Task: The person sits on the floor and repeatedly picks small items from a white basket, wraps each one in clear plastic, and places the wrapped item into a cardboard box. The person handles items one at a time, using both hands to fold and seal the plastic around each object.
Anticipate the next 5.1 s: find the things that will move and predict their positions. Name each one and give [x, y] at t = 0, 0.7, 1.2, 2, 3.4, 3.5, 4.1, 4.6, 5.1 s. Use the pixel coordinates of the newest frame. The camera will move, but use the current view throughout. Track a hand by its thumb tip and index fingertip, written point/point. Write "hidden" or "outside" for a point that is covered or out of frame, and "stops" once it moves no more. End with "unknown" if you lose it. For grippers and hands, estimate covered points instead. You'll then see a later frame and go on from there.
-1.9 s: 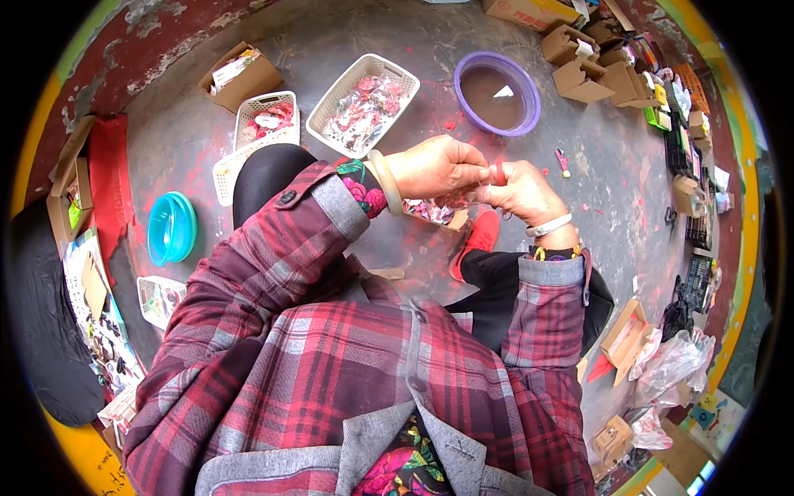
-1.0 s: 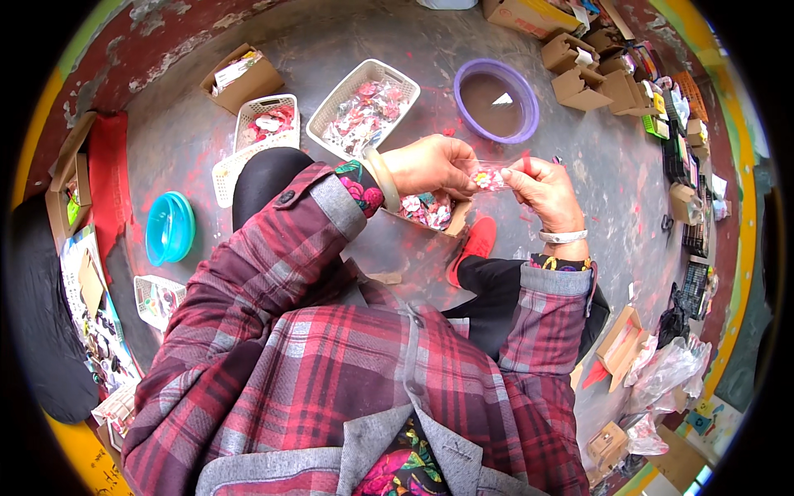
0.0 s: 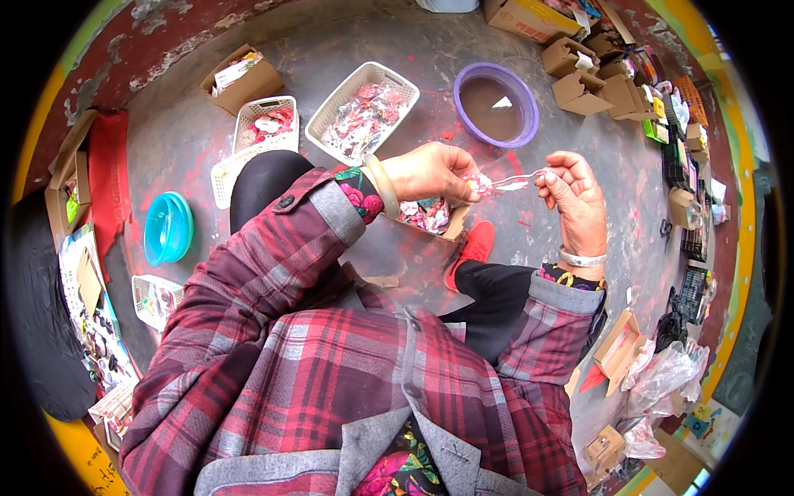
left hand: [477, 197]/[480, 191] [474, 201]/[474, 193] [480, 203]/[484, 194] [484, 194]/[492, 183] [492, 190]/[498, 185] [491, 178]/[497, 175] [491, 193]/[498, 184] [489, 193]/[491, 195] [485, 166]/[490, 165]
right hand: [551, 171]/[545, 168] [526, 186]/[518, 172] [518, 180]/[519, 171] [543, 175]/[547, 163] [524, 167]/[528, 155] [525, 168]/[528, 156] [512, 186]/[512, 172] [505, 190]/[501, 179] [511, 173]/[513, 157]

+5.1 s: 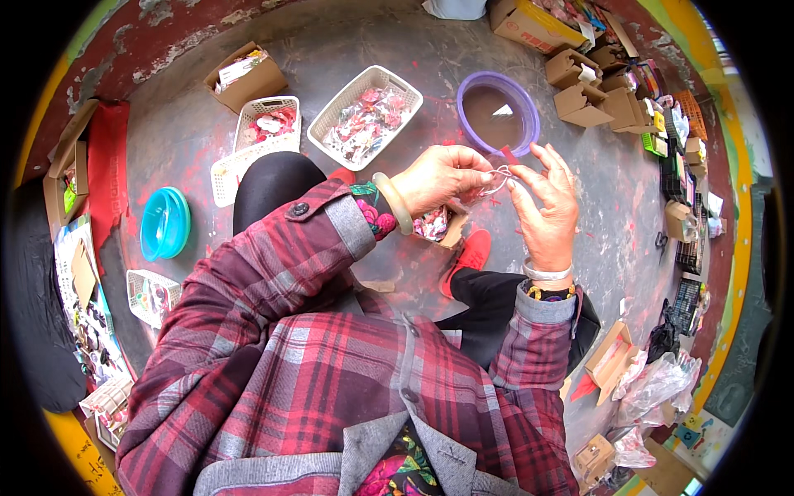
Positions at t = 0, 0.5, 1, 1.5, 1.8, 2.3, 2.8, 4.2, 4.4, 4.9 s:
clear plastic bag with pink flower hair tie: [493, 181] [490, 191] [489, 183] [490, 174] [494, 176] [496, 170] [504, 169] [489, 175] [483, 179] [481, 175]
left hand: [489, 178]/[493, 176] [491, 182]/[497, 183] [487, 171]/[493, 176] [489, 154]/[500, 162] [492, 157]/[501, 159] [493, 198]/[491, 183] [498, 192]/[496, 174] [481, 148]/[490, 158] [481, 147]/[490, 160] [476, 143]/[490, 151]
right hand: [514, 186]/[517, 170] [507, 185]/[507, 177] [520, 173]/[519, 161] [505, 166]/[505, 159] [518, 164]/[513, 162] [519, 164]/[515, 161] [525, 165]/[520, 161] [516, 165]/[507, 170] [513, 166]/[505, 171] [516, 166]/[512, 165]

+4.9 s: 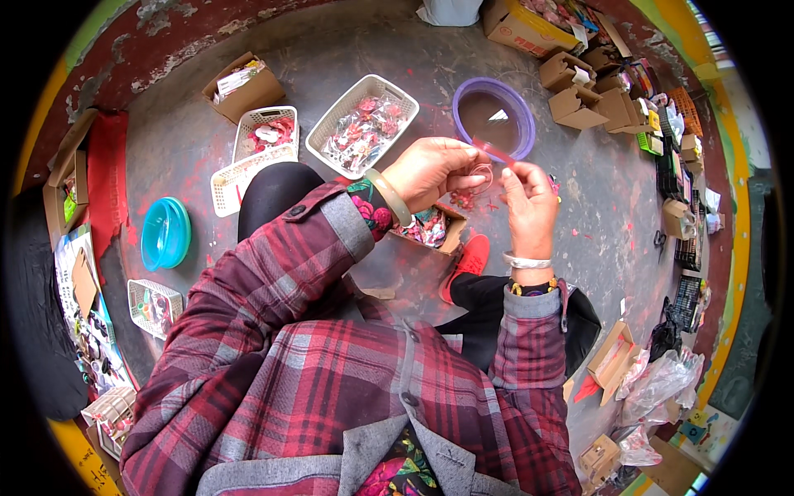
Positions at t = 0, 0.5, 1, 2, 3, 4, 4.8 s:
clear plastic bag with pink flower hair tie: [476, 181] [473, 185] [471, 186] [479, 197] [450, 183] stops
left hand: [472, 149]/[485, 157] [474, 153]/[486, 161] [474, 157]/[484, 167] [482, 187]/[486, 183] [457, 153]/[470, 156] stops
right hand: [511, 171]/[507, 170] [501, 183]/[496, 167] [494, 191]/[491, 183] [491, 183]/[494, 179] [570, 171]/[567, 170] [566, 175]/[568, 165] [599, 161]/[577, 161]

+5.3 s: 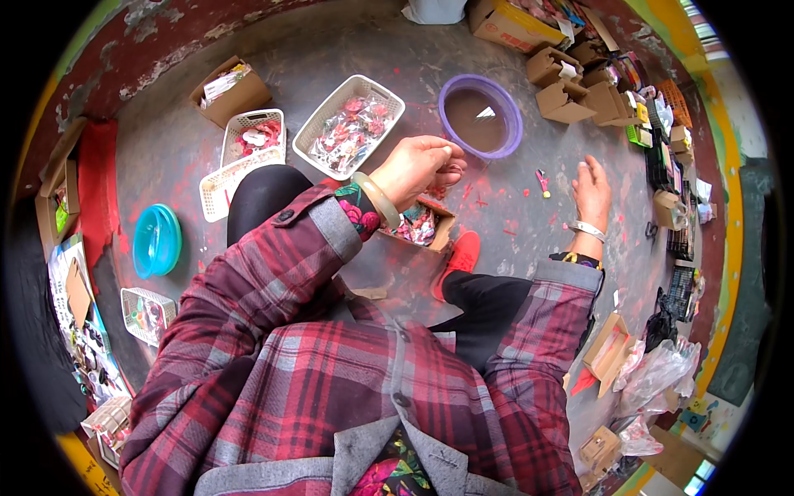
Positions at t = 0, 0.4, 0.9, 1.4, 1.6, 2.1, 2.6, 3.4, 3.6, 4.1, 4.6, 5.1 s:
clear plastic bag with pink flower hair tie: [442, 182] [449, 180] [463, 177] [469, 184] [470, 185] [471, 186] [469, 184] [465, 186] [463, 188] [468, 186] [437, 153] hidden
left hand: [451, 151]/[461, 157] [450, 141]/[463, 146] [457, 141]/[470, 146] [457, 144]/[468, 148] [457, 144]/[469, 143] [455, 140]/[466, 141] [459, 142]/[466, 136] [473, 159]/[474, 150] [474, 164]/[470, 163] [466, 145]/[471, 160] [423, 117]/[428, 127] [320, 109]/[321, 110]
right hand: [578, 168]/[582, 164] [529, 161]/[525, 153] [490, 159]/[489, 154] [495, 162]/[490, 147] [498, 163]/[490, 150] [500, 161]/[494, 155] [500, 160]/[493, 157] [484, 163]/[485, 161] [482, 165]/[482, 165] [493, 161]/[492, 163] [514, 152]/[508, 158] [521, 153]/[513, 160]

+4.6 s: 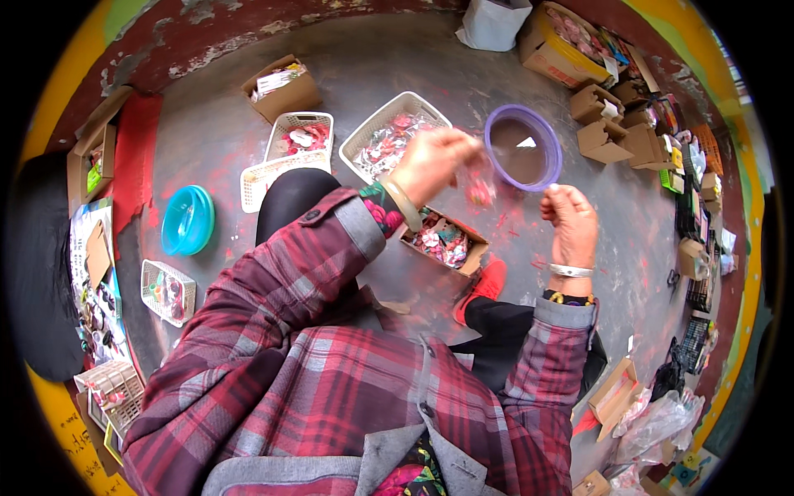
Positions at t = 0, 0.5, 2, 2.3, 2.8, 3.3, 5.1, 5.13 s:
clear plastic bag with pink flower hair tie: [479, 180] hidden [186, 217] [186, 217] [186, 217] [186, 217] hidden hidden
clear plastic bag with red strip: hidden hidden hidden hidden [283, 178] hidden [515, 208] [514, 209]
left hand: [474, 144]/[477, 154] [371, 121]/[372, 122] [220, 143]/[223, 146] [259, 200]/[258, 202] [300, 195]/[295, 189] [302, 202]/[303, 200] [510, 195]/[506, 198] [508, 198]/[506, 201]
right hand: [554, 188]/[548, 193] [561, 190]/[551, 196] [527, 188]/[523, 197] [519, 190]/[515, 199] [496, 184]/[494, 195] [494, 189]/[491, 200] [530, 203]/[527, 194] [530, 205]/[526, 196]

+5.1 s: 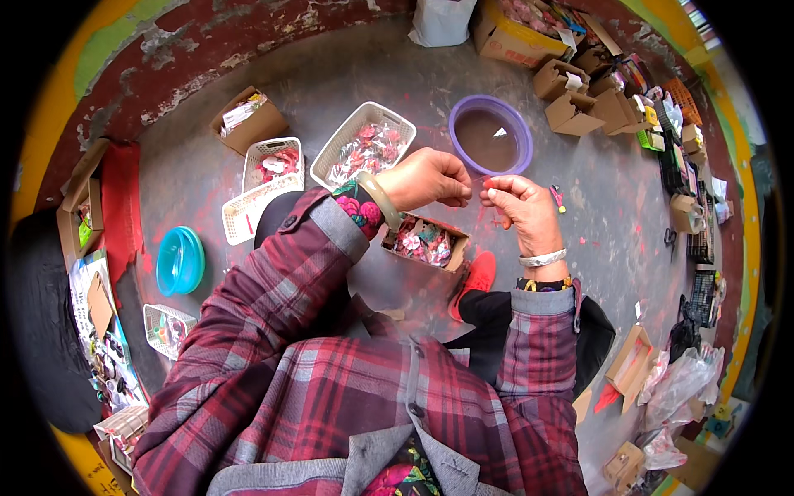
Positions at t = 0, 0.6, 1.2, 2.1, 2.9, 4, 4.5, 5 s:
clear plastic bag with red strip: [478, 198] [478, 202] [481, 191] [484, 197] [469, 187] [447, 169] [450, 171] [452, 162]
left hand: [469, 188]/[468, 192] [466, 201]/[474, 199] [475, 191]/[471, 197] [469, 199]/[474, 200] [460, 194]/[461, 185] [432, 170]/[429, 165] [435, 172]/[432, 167] [434, 162]/[430, 158]
right hand: [493, 191]/[488, 183] [479, 203]/[483, 200] [476, 199]/[480, 191] [475, 205]/[483, 196] [468, 190]/[472, 170] [434, 251]/[439, 252] [435, 245]/[439, 248] [460, 227]/[453, 213]

